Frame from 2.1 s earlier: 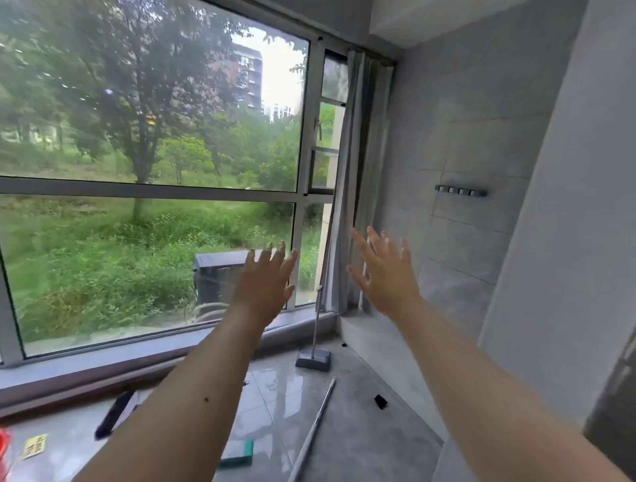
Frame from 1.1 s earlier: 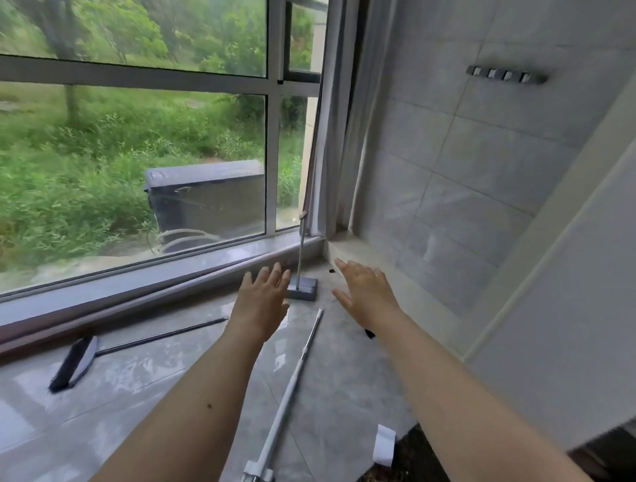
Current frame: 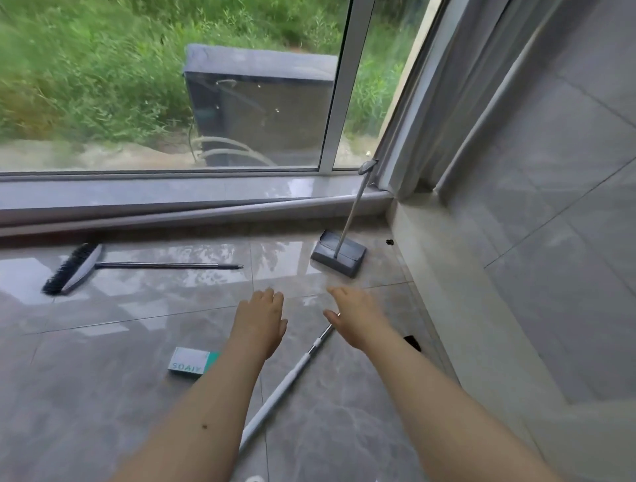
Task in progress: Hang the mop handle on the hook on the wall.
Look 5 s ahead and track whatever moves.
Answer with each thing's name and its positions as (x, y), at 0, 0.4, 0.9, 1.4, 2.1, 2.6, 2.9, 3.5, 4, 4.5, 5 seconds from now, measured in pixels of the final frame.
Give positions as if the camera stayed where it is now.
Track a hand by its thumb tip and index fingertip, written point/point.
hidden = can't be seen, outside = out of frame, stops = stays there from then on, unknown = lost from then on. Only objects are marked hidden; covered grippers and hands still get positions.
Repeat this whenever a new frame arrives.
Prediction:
white and steel flat mop: (278, 393) (278, 393) (278, 393) (306, 357) (308, 347) (309, 330) (333, 292) (557, 137) outside outside outside
left hand: (285, 313)/(278, 294) (294, 321)/(287, 310) (300, 346)/(295, 340) (307, 352)/(302, 351) (310, 349)/(304, 349) (310, 340)/(303, 338) (332, 306)/(327, 302) (494, 179)/(480, 170) outside outside outside
right hand: (325, 307)/(329, 287) (327, 312)/(328, 307) (327, 334)/(325, 329) (321, 339)/(325, 335) (320, 329)/(318, 331) (329, 293)/(330, 295) (354, 245)/(353, 249) (591, 36)/(580, 48) outside outside outside

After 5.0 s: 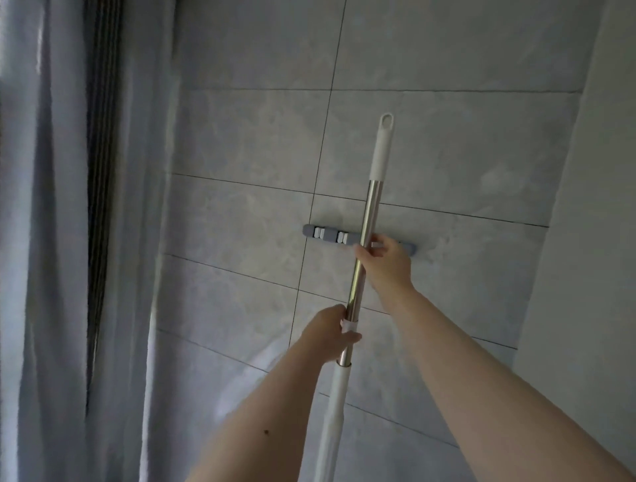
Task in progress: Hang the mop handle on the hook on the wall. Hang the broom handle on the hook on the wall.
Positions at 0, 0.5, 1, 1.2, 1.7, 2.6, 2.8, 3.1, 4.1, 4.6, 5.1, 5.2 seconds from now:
white and steel flat mop: (340, 383) (351, 352) (376, 330) (383, 328) (386, 320) (383, 324) (383, 322) (382, 323) (364, 336) (364, 336) hidden hidden
left hand: (359, 333)/(348, 321) (376, 305)/(367, 304) (393, 284)/(385, 286) (393, 287)/(384, 289) (393, 283)/(384, 284) (391, 285)/(381, 282) (390, 284)/(382, 281) (391, 286)/(383, 283) (316, 278)/(317, 283) (176, 283)/(177, 289) outside outside
right hand: (354, 243)/(360, 239) (374, 241)/(377, 250) (393, 231)/(393, 247) (395, 226)/(398, 236) (393, 225)/(398, 230) (393, 227)/(398, 236) (396, 227)/(401, 235) (395, 227)/(402, 235) (350, 250)/(353, 248) (219, 262)/(222, 253) outside outside

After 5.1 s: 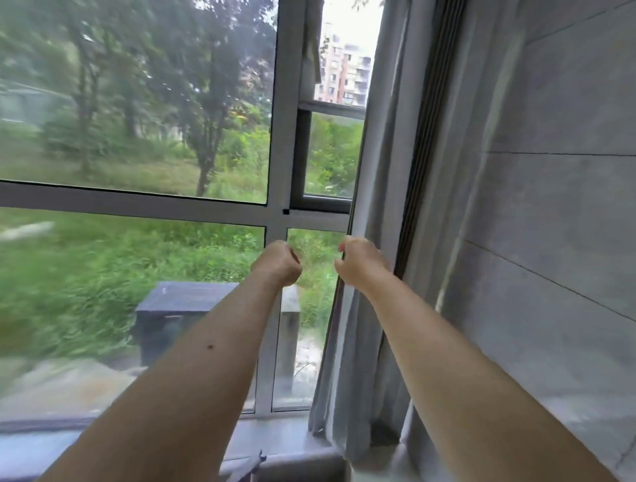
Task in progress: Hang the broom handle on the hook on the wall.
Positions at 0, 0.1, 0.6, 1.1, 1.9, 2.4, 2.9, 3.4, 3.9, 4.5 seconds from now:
left hand: (293, 264)/(294, 268) (252, 279)/(253, 279) outside outside outside outside outside outside outside outside
right hand: (340, 255)/(341, 248) (302, 267)/(304, 262) (89, 319)/(97, 309) outside outside outside outside outside outside outside

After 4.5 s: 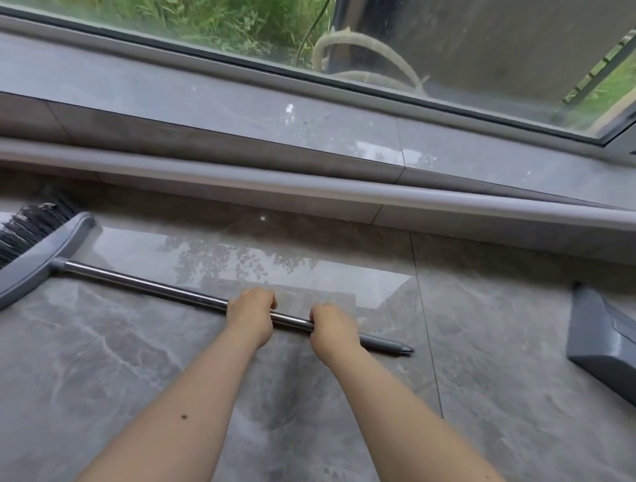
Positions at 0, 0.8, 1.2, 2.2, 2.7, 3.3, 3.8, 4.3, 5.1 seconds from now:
gray broom with black bristles: (184, 295) (207, 290) (231, 265) outside hidden hidden hidden hidden hidden
left hand: (256, 311)/(274, 297) (263, 304)/(277, 290) (293, 254)/(313, 243) unknown
right hand: (324, 331)/(316, 316) (335, 308)/(331, 321) (382, 235)/(374, 244) unknown

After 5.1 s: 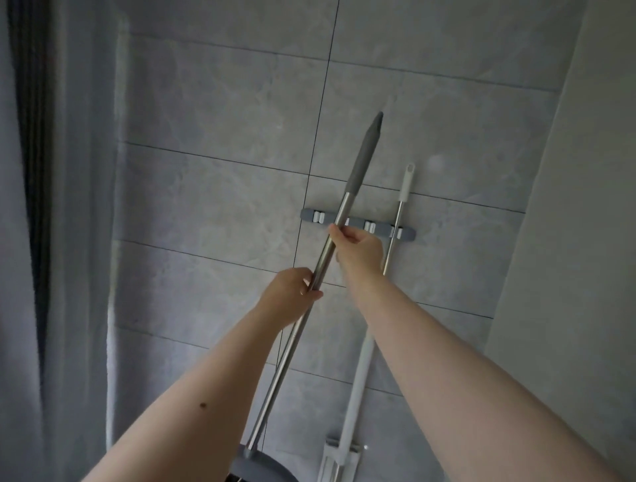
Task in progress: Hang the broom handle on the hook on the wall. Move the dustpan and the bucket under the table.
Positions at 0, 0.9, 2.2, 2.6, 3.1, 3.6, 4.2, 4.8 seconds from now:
gray broom with black bristles: (306, 310) (310, 268) (311, 263) (310, 262) (310, 265) (305, 288) stops
left hand: (320, 290)/(314, 288) (318, 244)/(313, 249) (316, 239)/(310, 241) (317, 240)/(309, 240) (316, 239)/(308, 241) (293, 240)/(294, 235) (247, 277)/(248, 271) outside
right hand: (332, 224)/(330, 229) (322, 201)/(323, 205) (315, 201)/(323, 205) (316, 205)/(330, 211) (320, 202)/(331, 209) (321, 229)/(326, 209) (285, 264)/(280, 256) (107, 358)/(97, 361)

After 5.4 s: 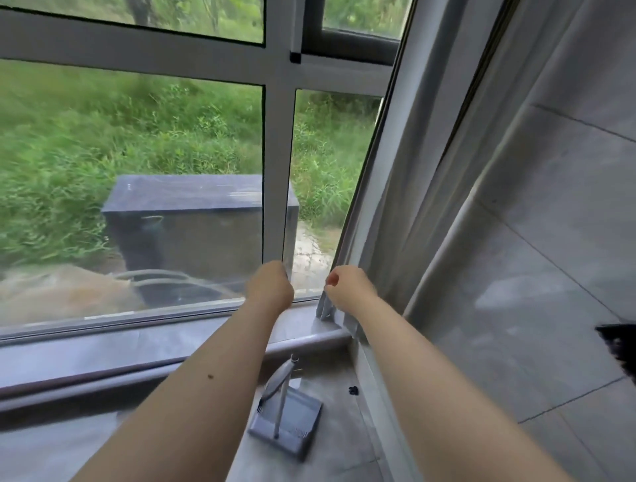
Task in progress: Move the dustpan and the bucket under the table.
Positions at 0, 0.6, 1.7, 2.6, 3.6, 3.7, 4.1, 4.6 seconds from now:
gray long-handled dustpan: (286, 417) (286, 417) (251, 431) outside hidden hidden hidden outside
left hand: (277, 283)/(282, 280) (261, 356)/(263, 352) (226, 408)/(233, 407) outside unknown
right hand: (333, 285)/(327, 287) (300, 354)/(294, 344) (257, 380)/(248, 381) outside unknown

